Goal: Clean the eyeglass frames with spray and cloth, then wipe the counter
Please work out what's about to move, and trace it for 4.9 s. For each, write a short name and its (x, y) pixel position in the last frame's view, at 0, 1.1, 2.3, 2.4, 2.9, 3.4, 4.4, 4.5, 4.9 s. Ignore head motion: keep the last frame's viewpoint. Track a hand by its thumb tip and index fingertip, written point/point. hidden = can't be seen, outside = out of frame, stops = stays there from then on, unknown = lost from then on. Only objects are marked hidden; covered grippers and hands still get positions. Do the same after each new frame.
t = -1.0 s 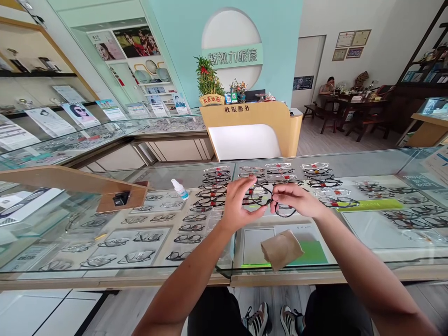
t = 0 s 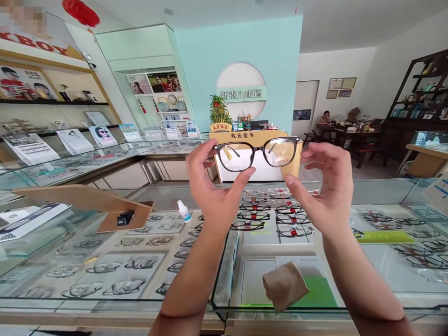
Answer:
black thick-rimmed eyeglasses: (258, 153) (264, 152) (265, 153) (266, 153) (270, 157) (273, 158) (270, 159) (268, 159) (276, 155)
left hand: (251, 168)/(213, 140) (258, 171)/(225, 138) (258, 169)/(228, 140) (258, 170)/(230, 141) (264, 174)/(236, 144) (266, 175)/(238, 146) (256, 168)/(241, 148) (252, 161)/(244, 148) (254, 154)/(264, 164)
right hand: (288, 177)/(307, 150) (279, 171)/(300, 141) (296, 164)/(300, 143) (301, 163)/(301, 144) (315, 156)/(305, 149) (313, 148)/(302, 152) (308, 152)/(294, 149) (306, 153)/(291, 153) (274, 171)/(273, 165)

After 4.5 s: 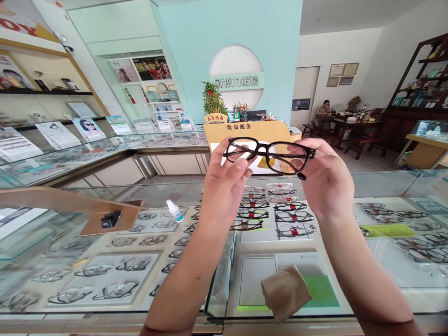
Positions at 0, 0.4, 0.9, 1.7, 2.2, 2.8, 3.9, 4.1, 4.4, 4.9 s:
black thick-rimmed eyeglasses: (266, 156) (277, 150) (282, 148) (261, 178) (250, 182) stops
black eyeglasses with red tag: hidden hidden hidden (209, 230) (209, 230) (209, 230) (209, 230) (207, 230) (204, 231) (263, 201)
left hand: (245, 160)/(235, 142) (249, 149)/(262, 162) (253, 154)/(263, 168) (198, 196)/(195, 207) (201, 195)/(204, 201) (200, 196)/(198, 204) (207, 223)/(204, 224) (207, 233)/(207, 228) (203, 234)/(200, 230) (259, 205)/(255, 204)
right hand: (316, 148)/(295, 147) (274, 172)/(273, 165) (278, 171)/(277, 168) (261, 183)/(262, 184) (249, 185)/(249, 181) (250, 188)/(250, 183) (250, 187)/(253, 189) (248, 185)/(249, 187) (256, 202)/(255, 201) (265, 216)/(270, 216)

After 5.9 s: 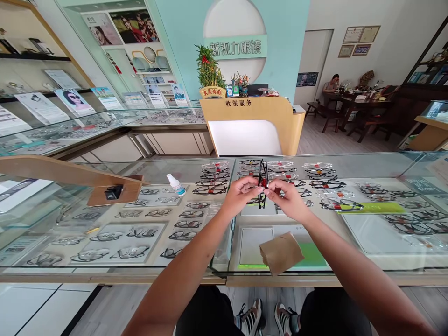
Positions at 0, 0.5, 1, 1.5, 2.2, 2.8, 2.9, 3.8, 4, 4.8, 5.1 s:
black eyeglasses with red tag: (262, 184) (263, 181) (263, 181) (263, 181) (263, 182) (262, 184) (262, 184) (261, 181) (258, 178) (264, 183) (251, 176)
left hand: (264, 189)/(259, 187) (264, 189)/(259, 187) (263, 188)/(259, 186) (263, 189)/(259, 186) (264, 188)/(258, 185) (263, 188)/(257, 187) (262, 187)/(256, 187) (261, 185)/(256, 185) (258, 181)/(254, 182) (263, 186)/(259, 187) (252, 177)/(249, 179)
right hand: (264, 190)/(273, 197) (264, 192)/(266, 191) (264, 191)/(268, 192) (264, 192)/(268, 195) (273, 183)/(271, 189) (269, 190)/(271, 194) (267, 192)/(270, 194) (264, 192)/(267, 194) (276, 182)/(278, 184) (279, 185)/(287, 163) (280, 190)/(279, 171)

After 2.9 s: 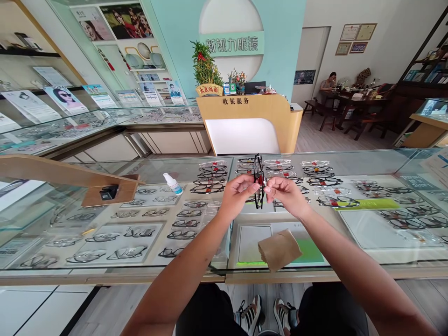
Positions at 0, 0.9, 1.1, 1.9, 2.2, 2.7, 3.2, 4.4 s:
black eyeglasses with red tag: (259, 182) (258, 179) (255, 177) (261, 181) (248, 174) (260, 183) (259, 184) (270, 184)
left hand: (260, 185)/(254, 185) (259, 183)/(253, 183) (255, 180)/(252, 181) (260, 184)/(257, 185) (250, 175)/(246, 177) (260, 186)/(256, 186) (261, 186)/(256, 186) (171, 175)/(157, 174)
right hand: (265, 190)/(267, 192) (261, 190)/(264, 192) (273, 180)/(275, 182) (276, 183)/(285, 161) (278, 188)/(276, 169) (264, 188)/(267, 193) (263, 191)/(265, 194) (264, 192)/(259, 183)

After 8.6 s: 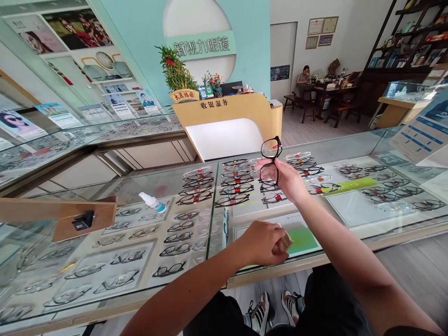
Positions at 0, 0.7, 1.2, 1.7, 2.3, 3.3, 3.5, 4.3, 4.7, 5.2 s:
black eyeglasses with red tag: (272, 161) (270, 163) (260, 176) (262, 177) (265, 175) (267, 172) (265, 174) (257, 182) (255, 183) (253, 184)
beige cleaning cloth: (281, 245) (259, 220) (233, 193) (242, 199) (241, 200) (245, 196) (242, 190) (248, 200) (246, 199) (247, 207)
left hand: (287, 260)/(279, 247) (255, 203)/(257, 203) (223, 181)/(238, 176) (238, 192)/(244, 185) (228, 192)/(238, 182) (244, 190)/(237, 196) (248, 193)/(240, 200) (252, 194)/(238, 191) (255, 196)/(241, 193) (252, 194)/(247, 204)
right hand: (274, 158)/(259, 166) (273, 160)/(259, 164) (261, 173)/(249, 181) (263, 173)/(251, 181) (266, 168)/(259, 181) (267, 167)/(258, 176) (265, 169)/(256, 175) (256, 181)/(241, 186) (255, 186)/(239, 187) (254, 186)/(238, 186)

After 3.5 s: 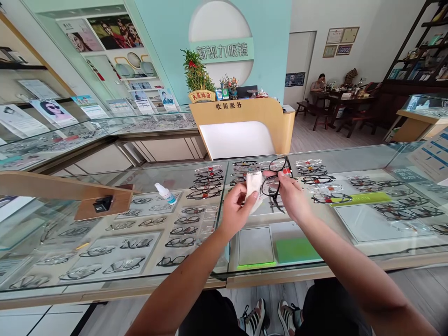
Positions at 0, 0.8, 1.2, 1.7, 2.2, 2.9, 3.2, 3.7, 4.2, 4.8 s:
black eyeglasses with red tag: (276, 176) (268, 184) (266, 185) (264, 185) (261, 188) (264, 184) (262, 185) (263, 185) (265, 184) (264, 188)
beige cleaning cloth: (253, 189) (258, 200) (256, 199) (257, 206) (255, 202) (256, 198) (254, 198) (254, 198) (254, 200) (253, 202)
left hand: (258, 193)/(249, 200) (262, 195)/(248, 191) (265, 197)/(251, 193) (262, 195)/(256, 204) (257, 193)/(257, 196) (259, 192)/(258, 188) (261, 194)/(261, 197) (260, 194)/(258, 196) (254, 191)/(255, 199) (252, 189)/(254, 198)
right hand: (277, 172)/(267, 176) (268, 182)/(252, 186) (266, 187)/(250, 186) (265, 187)/(249, 185) (260, 191)/(242, 189) (264, 187)/(248, 182) (263, 190)/(246, 184) (263, 189)/(246, 188) (265, 187)/(251, 197) (263, 190)/(254, 207)

